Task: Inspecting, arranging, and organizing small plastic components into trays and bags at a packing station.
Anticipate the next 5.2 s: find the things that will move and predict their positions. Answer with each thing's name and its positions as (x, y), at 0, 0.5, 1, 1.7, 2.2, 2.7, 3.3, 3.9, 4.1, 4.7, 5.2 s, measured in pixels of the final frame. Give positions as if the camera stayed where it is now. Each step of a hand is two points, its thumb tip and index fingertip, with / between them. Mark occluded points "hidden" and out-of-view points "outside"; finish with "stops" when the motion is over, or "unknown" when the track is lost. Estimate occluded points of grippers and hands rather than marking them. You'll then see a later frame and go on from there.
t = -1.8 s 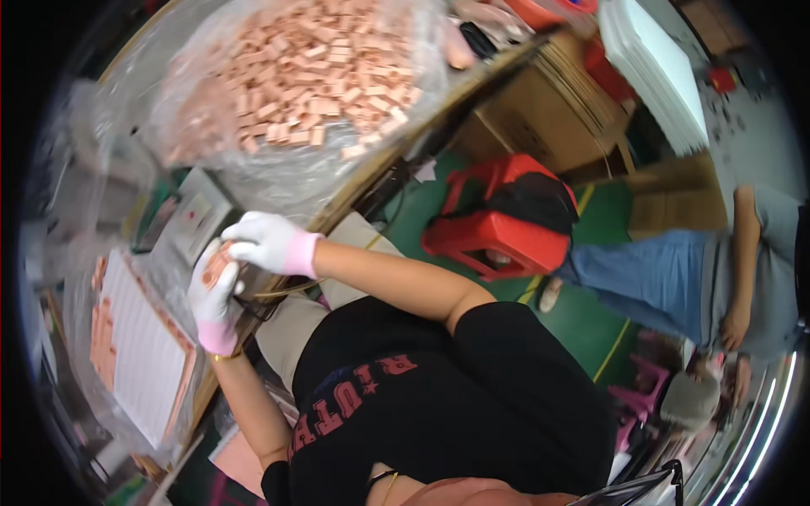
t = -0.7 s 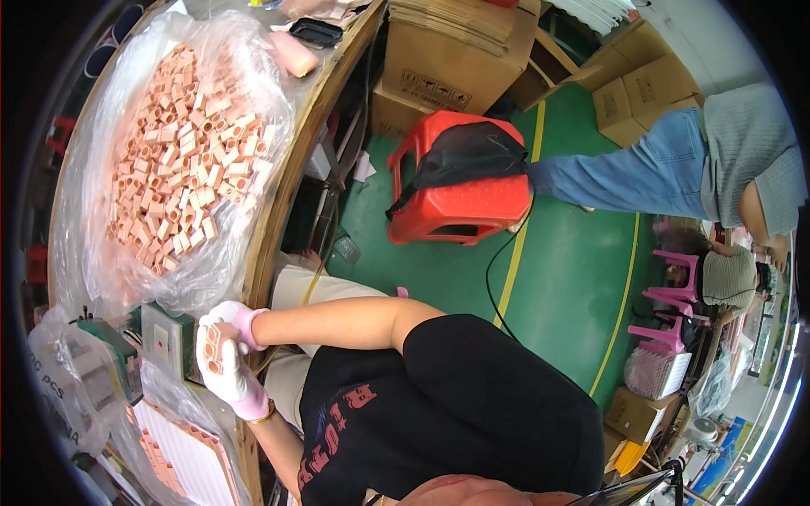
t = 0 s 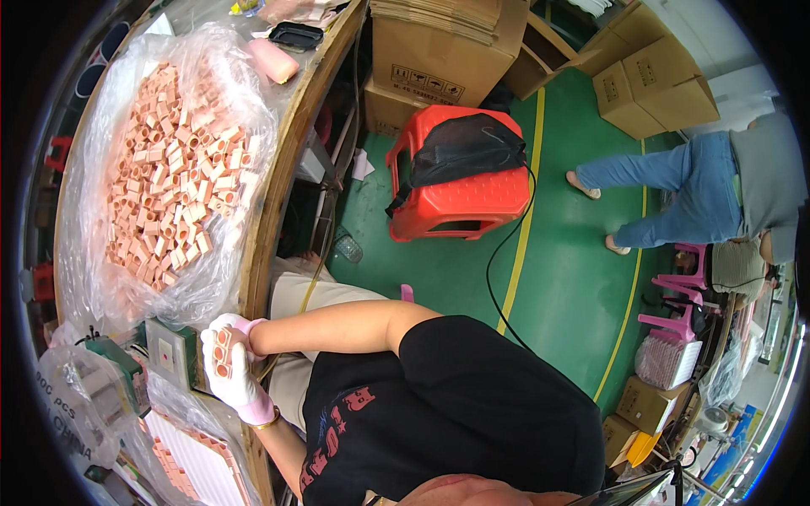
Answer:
bunch of pink plastic tubes: (223, 352) (222, 352) (224, 354) (223, 422) outside (382, 482) hidden hidden hidden hidden hidden
pink plastic tube insert: hidden hidden hidden hidden hidden hidden hidden hidden hidden (191, 386) (189, 359)
pink square plastic sleeve: hidden hidden hidden hidden hidden hidden hidden hidden hidden (170, 304) (193, 359)
left hand: (235, 347)/(212, 332) (235, 347)/(214, 333) (237, 350)/(216, 335) (234, 418)/(208, 414) outside (383, 476)/(379, 490) (371, 484)/(377, 491) (173, 445)/(167, 439) (175, 454)/(168, 447) (198, 389)/(185, 379) (201, 373)/(172, 357)
right hand: (220, 362)/(216, 353) (224, 358)/(221, 352) (223, 358)/(223, 353) (223, 344)/(227, 337) (221, 325)/(219, 319) (220, 319)/(218, 313) (221, 322)/(218, 316) (219, 311)/(214, 310) (187, 270)/(182, 262) (168, 312)/(160, 296) (196, 365)/(179, 354)

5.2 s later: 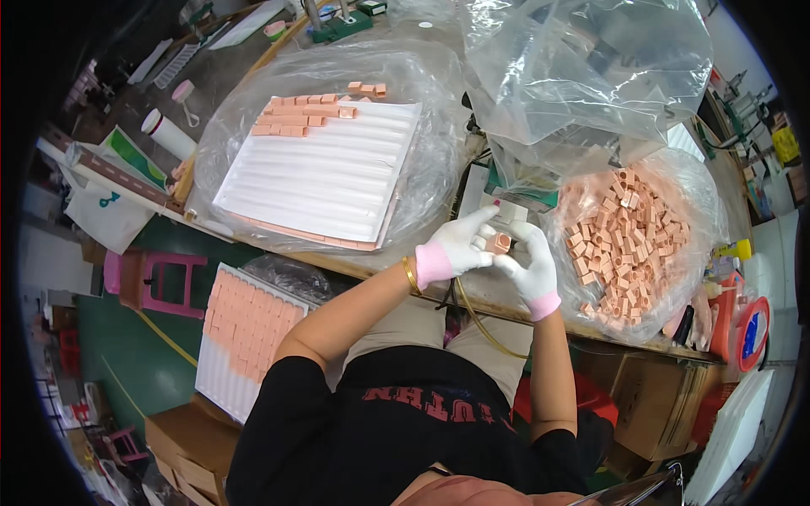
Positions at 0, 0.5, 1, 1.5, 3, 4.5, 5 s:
pink square plastic sleeve: (499, 245) (473, 252) (504, 220) (489, 199) stops
left hand: (487, 254)/(494, 211) (394, 175)/(403, 156) (324, 121)/(339, 108) (334, 110)/(328, 106) (311, 114)/(317, 101) (478, 276)/(484, 265) (493, 259)/(503, 230)
right hand: (498, 252)/(507, 230) (500, 241)/(495, 228) (497, 227)/(509, 211) (505, 212)/(524, 193) (486, 201)/(500, 184) (501, 283)/(493, 241) (497, 261)/(505, 247)

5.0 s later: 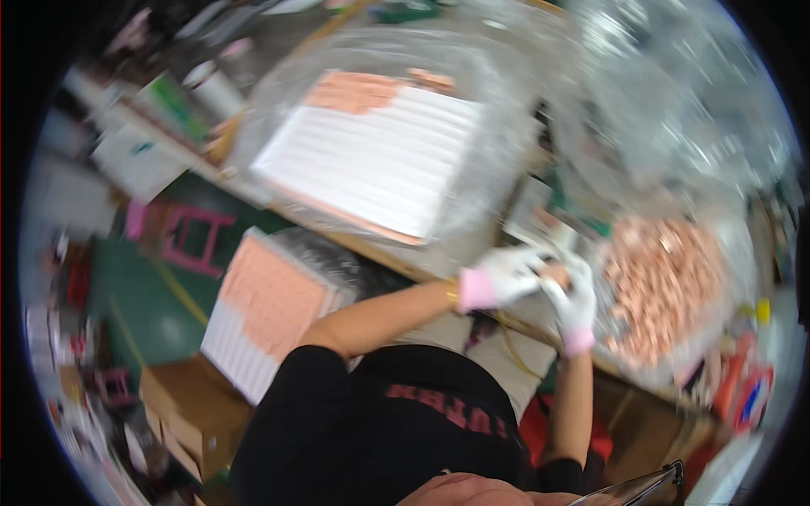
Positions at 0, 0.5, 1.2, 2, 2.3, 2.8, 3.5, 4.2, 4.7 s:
pink plastic tube insert: hidden hidden (368, 94) (541, 265) (548, 258) hidden hidden hidden hidden
pink square plastic sleeve: hidden hidden (615, 281) (562, 262) (549, 259) hidden hidden hidden hidden
bunch of pink plastic tubes: hidden hidden hidden hidden hidden (548, 218) (543, 215) (518, 260) (237, 346)
pink plastic tube: hidden hidden hidden hidden hidden hidden (558, 225) (550, 271) (464, 260)
left hand: (541, 281)/(555, 254) (474, 191)/(471, 158) (378, 102)/(371, 90) (541, 279)/(547, 251) (534, 272)/(547, 241) (525, 202)/(522, 173) (529, 210)/(528, 176) (523, 267)/(528, 255) (248, 344)/(246, 339)
right hand: (542, 283)/(553, 271) (544, 220)/(564, 211) (611, 285)/(616, 275) (551, 273)/(562, 247) (542, 268)/(555, 252) (545, 221)/(559, 209) (545, 232)/(557, 218) (532, 286)/(542, 271) (455, 272)/(457, 246)

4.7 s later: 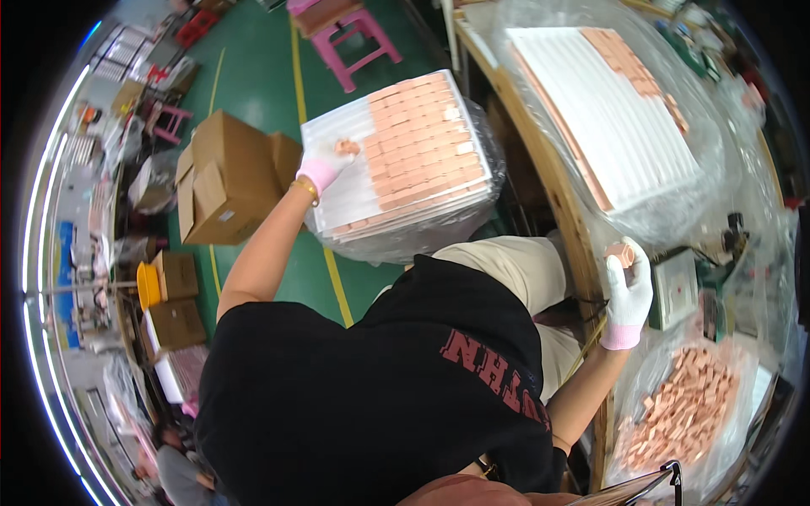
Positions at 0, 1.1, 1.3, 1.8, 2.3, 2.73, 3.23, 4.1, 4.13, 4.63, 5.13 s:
bunch of pink plastic tubes: (347, 148) (359, 191) (359, 191) (359, 191) hidden hidden hidden hidden hidden hidden hidden
pink plastic tube: (620, 254) (516, 243) (478, 244) (357, 161) hidden hidden hidden hidden hidden hidden hidden
pink plastic tube insert: hidden hidden hidden hidden hidden hidden hidden (627, 91) (637, 114) (651, 277) (655, 300)
pink square plastic sleeve: hidden hidden hidden hidden hidden hidden hidden hidden hidden (671, 374) (658, 310)
left hand: (354, 156)/(356, 150) (440, 221)/(446, 196) (468, 221)/(493, 235) (363, 166)/(362, 165) (357, 158)/(346, 141) (581, 65)/(576, 43) (579, 32)/(567, 31) (624, 82)/(622, 75) (635, 105)/(633, 99) (656, 264)/(656, 273) (659, 284)/(655, 298)
right hand: (610, 256)/(622, 239) (503, 257)/(514, 228) (477, 260)/(486, 228) (512, 249)/(524, 222) (536, 253)/(548, 233) (625, 328)/(642, 323) (615, 343)/(634, 342) (665, 373)/(671, 380) (665, 374)/(670, 381) (666, 368)/(675, 370) (643, 306)/(669, 299)

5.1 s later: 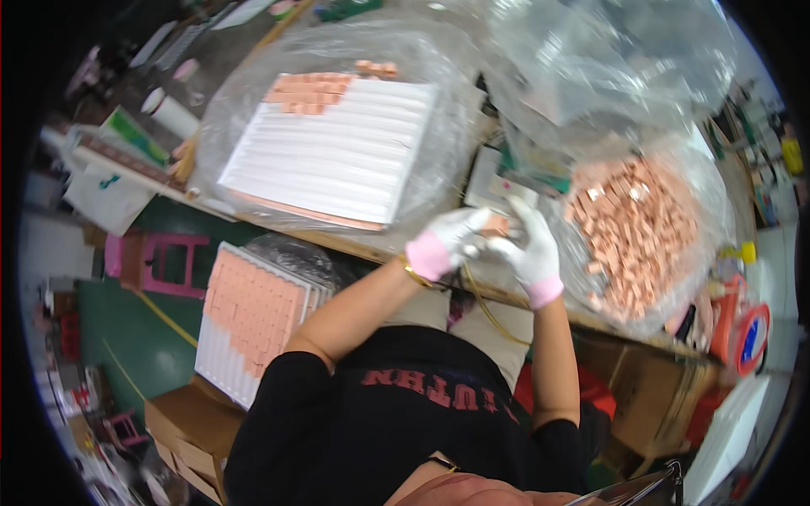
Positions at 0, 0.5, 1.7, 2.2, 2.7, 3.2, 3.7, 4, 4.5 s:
pink plastic tube insert: hidden (313, 95) (498, 218) (518, 201) hidden hidden hidden hidden hidden
pink square plastic sleeve: hidden hidden (521, 215) (519, 203) (505, 186) stops
pink plastic tube insert: hidden hidden hidden hidden hidden hidden (417, 108) (411, 105) (441, 134)
left hand: (481, 211)/(494, 219) (330, 98)/(310, 90) (487, 203)/(507, 213) (480, 199)/(492, 201) (332, 107)/(308, 97) (321, 101)/(305, 91) (360, 110)/(355, 101) (409, 108)/(395, 99) (452, 139)/(447, 130)
right hand: (489, 240)/(503, 206) (501, 186)/(512, 179) (512, 226)/(526, 202) (507, 212)/(522, 197) (548, 213)/(565, 198) (600, 230)/(608, 225) (580, 234)/(594, 232) (581, 234)/(596, 233) (587, 229)/(596, 230)

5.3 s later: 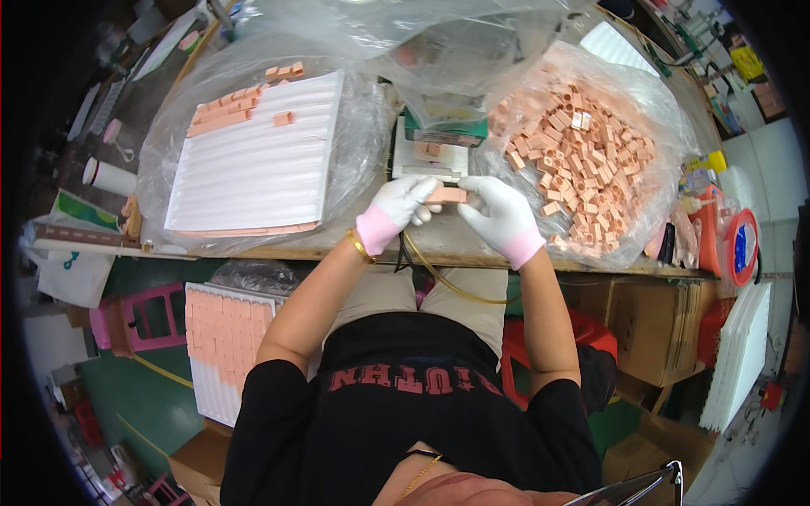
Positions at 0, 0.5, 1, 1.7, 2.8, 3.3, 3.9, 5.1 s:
pink plastic tube insert: (435, 195) (468, 158) hidden hidden hidden hidden hidden hidden
pink square plastic sleeve: (456, 195) (467, 159) hidden hidden hidden hidden hidden hidden
pink plastic tube insert: (283, 119) (283, 119) (283, 121) (448, 187) hidden hidden hidden hidden
pink square plastic sleeve: hidden hidden (542, 156) (462, 177) hidden hidden hidden hidden
bunch of pink plastic tubes: hidden hidden hidden hidden (430, 147) (425, 143) (365, 222) (266, 399)
pink plastic tube: hidden hidden hidden hidden hidden (448, 148) (424, 203) (342, 241)
left hand: (433, 179)/(442, 190) (389, 148)/(386, 139) (282, 129)/(285, 111) (452, 202)/(452, 179) (413, 144)/(398, 111) (424, 149)/(407, 117) (367, 230)/(373, 213) (287, 407)/(249, 402)
right hand: (465, 207)/(464, 186) (464, 166)/(475, 159) (529, 151)/(535, 145) (459, 184)/(468, 159) (438, 153)/(446, 139) (439, 159)/(447, 144) (418, 219)/(420, 210) (343, 256)/(334, 240)

